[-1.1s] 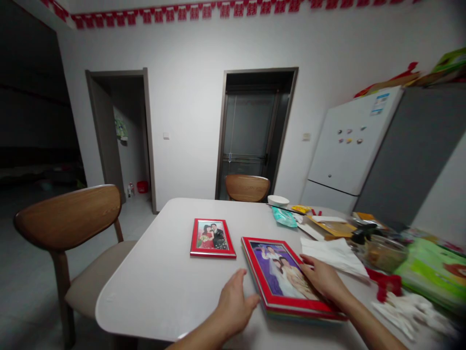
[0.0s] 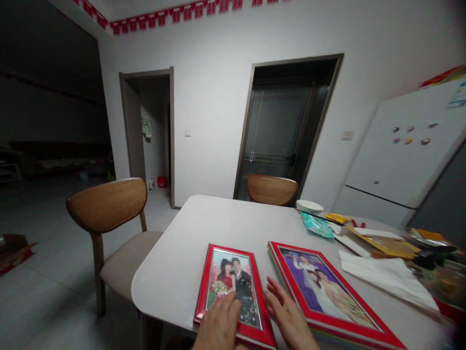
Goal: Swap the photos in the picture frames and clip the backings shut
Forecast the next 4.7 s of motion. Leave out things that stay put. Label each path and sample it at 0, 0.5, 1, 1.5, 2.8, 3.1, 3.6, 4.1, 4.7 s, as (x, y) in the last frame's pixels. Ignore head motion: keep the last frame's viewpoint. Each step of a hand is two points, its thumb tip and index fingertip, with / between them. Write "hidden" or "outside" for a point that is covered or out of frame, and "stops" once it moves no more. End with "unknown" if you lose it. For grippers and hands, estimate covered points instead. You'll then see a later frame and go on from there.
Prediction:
red picture frame for red-dress couple photo: (232, 290) (235, 268) (235, 291) (236, 294) (236, 295) (236, 293) (237, 291) (241, 295) (237, 288)
brown backing board with stand and clips: hidden hidden (235, 290) (235, 292) (235, 294) (236, 292) (237, 289) (239, 277) (178, 273)
photo of couple in red dress and dark suit: (233, 287) (231, 262) hidden hidden hidden hidden hidden hidden (236, 286)
left hand: outside/(241, 316) (232, 311)/(232, 289) (218, 332)/(208, 291) outside/(225, 321) outside/(222, 322) (223, 344)/(219, 318) (221, 338)/(220, 319) (223, 293)/(217, 267) (171, 269)/(171, 263)
right hand: (265, 289)/(265, 278) (260, 283)/(255, 268) (246, 307)/(237, 290) (236, 319)/(228, 322) (230, 268)/(225, 260) (255, 286)/(248, 282) (246, 287)/(244, 276) (248, 288)/(241, 271) (263, 293)/(260, 275)

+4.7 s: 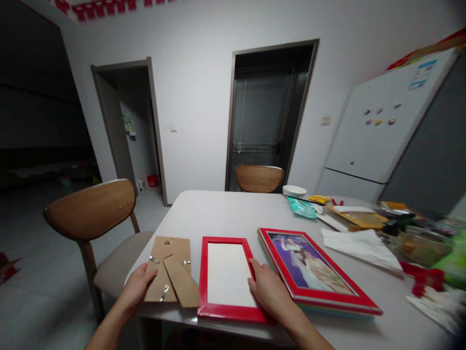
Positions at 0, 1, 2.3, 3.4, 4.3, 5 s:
brown backing board with stand and clips: (170, 271) (159, 277) (159, 277) (159, 277) (168, 276) (226, 280)
photo of couple in red dress and dark suit: (229, 275) (196, 263) (193, 253) (229, 276) (232, 280) hidden
left hand: (163, 269)/(163, 263) (190, 271)/(187, 248) (189, 264)/(189, 249) (222, 314)/(224, 302) (159, 312)/(163, 286) (223, 315)/(223, 299)
right hand: (255, 278)/(252, 262) (255, 270)/(252, 250) (214, 258)/(212, 251) (243, 265)/(242, 256) (187, 301)/(179, 279) (247, 301)/(239, 288)

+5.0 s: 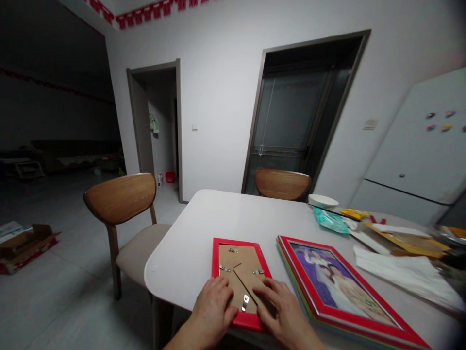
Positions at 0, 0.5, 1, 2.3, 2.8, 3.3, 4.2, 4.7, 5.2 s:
red picture frame for red-dress couple photo: (242, 280) (240, 280) (242, 283) (244, 281) (244, 285) (243, 289) (241, 288) (242, 254) (332, 262)
brown backing board with stand and clips: (242, 278) (240, 278) (240, 281) (243, 278) (241, 281) (238, 285) (244, 288) (255, 250) hidden
left hand: (235, 311)/(237, 297) (240, 330)/(234, 311) (241, 336)/(234, 308) (242, 338)/(236, 314) (241, 338)/(235, 315) (238, 342)/(233, 316) (233, 335)/(238, 307) (242, 275)/(237, 270) (312, 277)/(290, 248)
right hand: (261, 304)/(253, 289) (258, 288)/(252, 279) (258, 279)/(253, 278) (245, 321)/(235, 314) (234, 275)/(228, 272) (232, 265)/(228, 261) (240, 249)/(241, 252) (271, 258)/(265, 255) (355, 263)/(346, 250)

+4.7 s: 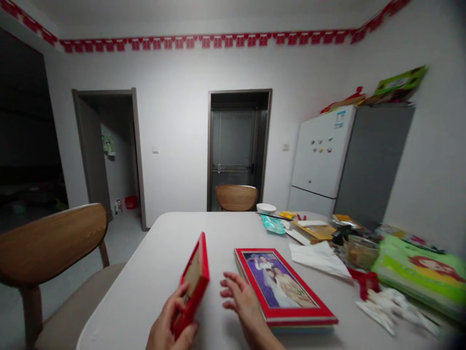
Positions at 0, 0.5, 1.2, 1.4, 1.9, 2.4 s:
red picture frame with purple wedding photo: (277, 282) (277, 282) (261, 307) (220, 286) (206, 273) (200, 277)
red picture frame for red-dress couple photo: (193, 284) (267, 269) (254, 274) (219, 257) (204, 249) (175, 254)
photo of couple in red dress and dark suit: hidden (266, 268) (254, 272) (219, 256) (204, 248) hidden
green picture frame: (245, 305) (245, 305) (259, 316) (221, 294) (204, 279) (204, 283)
left hand: (190, 310)/(188, 304) (249, 290)/(235, 265) (237, 318)/(229, 280) (198, 294)/(197, 265) (178, 284)/(181, 262) (211, 245)/(192, 211)
right hand: (222, 280)/(219, 278) (283, 265)/(279, 254) (277, 284)/(269, 279) (238, 268)/(233, 263) (226, 251)/(228, 245) (208, 245)/(216, 210)

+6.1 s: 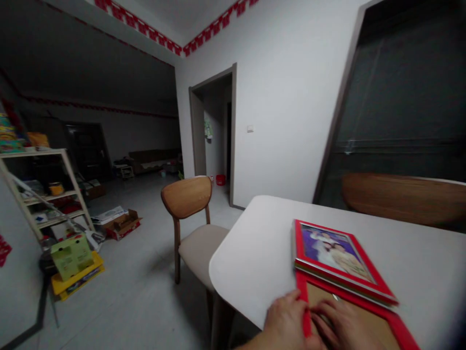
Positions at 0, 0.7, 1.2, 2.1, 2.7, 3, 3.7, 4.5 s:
red picture frame for red-dress couple photo: (349, 323) outside outside outside outside outside outside outside
brown backing board with stand and clips: (351, 323) outside outside outside (269, 295) (274, 303) stops
photo of couple in red dress and dark suit: hidden hidden hidden hidden outside outside outside (331, 336)
left hand: (317, 338)/(314, 309) (312, 328)/(313, 303) (311, 328)/(315, 303) (323, 326)/(318, 305) (251, 269)/(247, 273) (252, 272)/(249, 268) outside (299, 346)/(296, 310)
right hand: (310, 315)/(308, 318) outside (340, 299)/(335, 296) outside/(357, 328) outside/(425, 347) outside/(420, 340) outside/(421, 315) outside

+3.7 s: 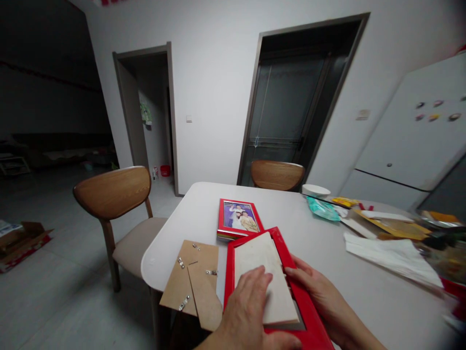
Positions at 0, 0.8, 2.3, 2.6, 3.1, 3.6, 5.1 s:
red picture frame for red-dress couple photo: (268, 290) (269, 295) (265, 300) stops
brown backing board with stand and clips: (194, 281) (194, 281) (194, 281) (194, 281) (194, 281) (194, 281) (259, 292)
photo of couple in red dress and dark suit: (264, 279) (234, 285) (276, 287) (277, 303) (269, 297) (259, 290) hidden
left hand: (300, 349)/(273, 277) (213, 305)/(214, 276) (258, 305)/(246, 267) outside/(255, 302) outside/(253, 310) outside/(252, 308) (255, 342)/(251, 303)
right hand: (283, 267)/(275, 248) (292, 284)/(288, 273) (287, 272)/(280, 260) (289, 283)/(282, 267) (283, 278)/(277, 266) (273, 280)/(274, 278) (289, 329)/(274, 301)

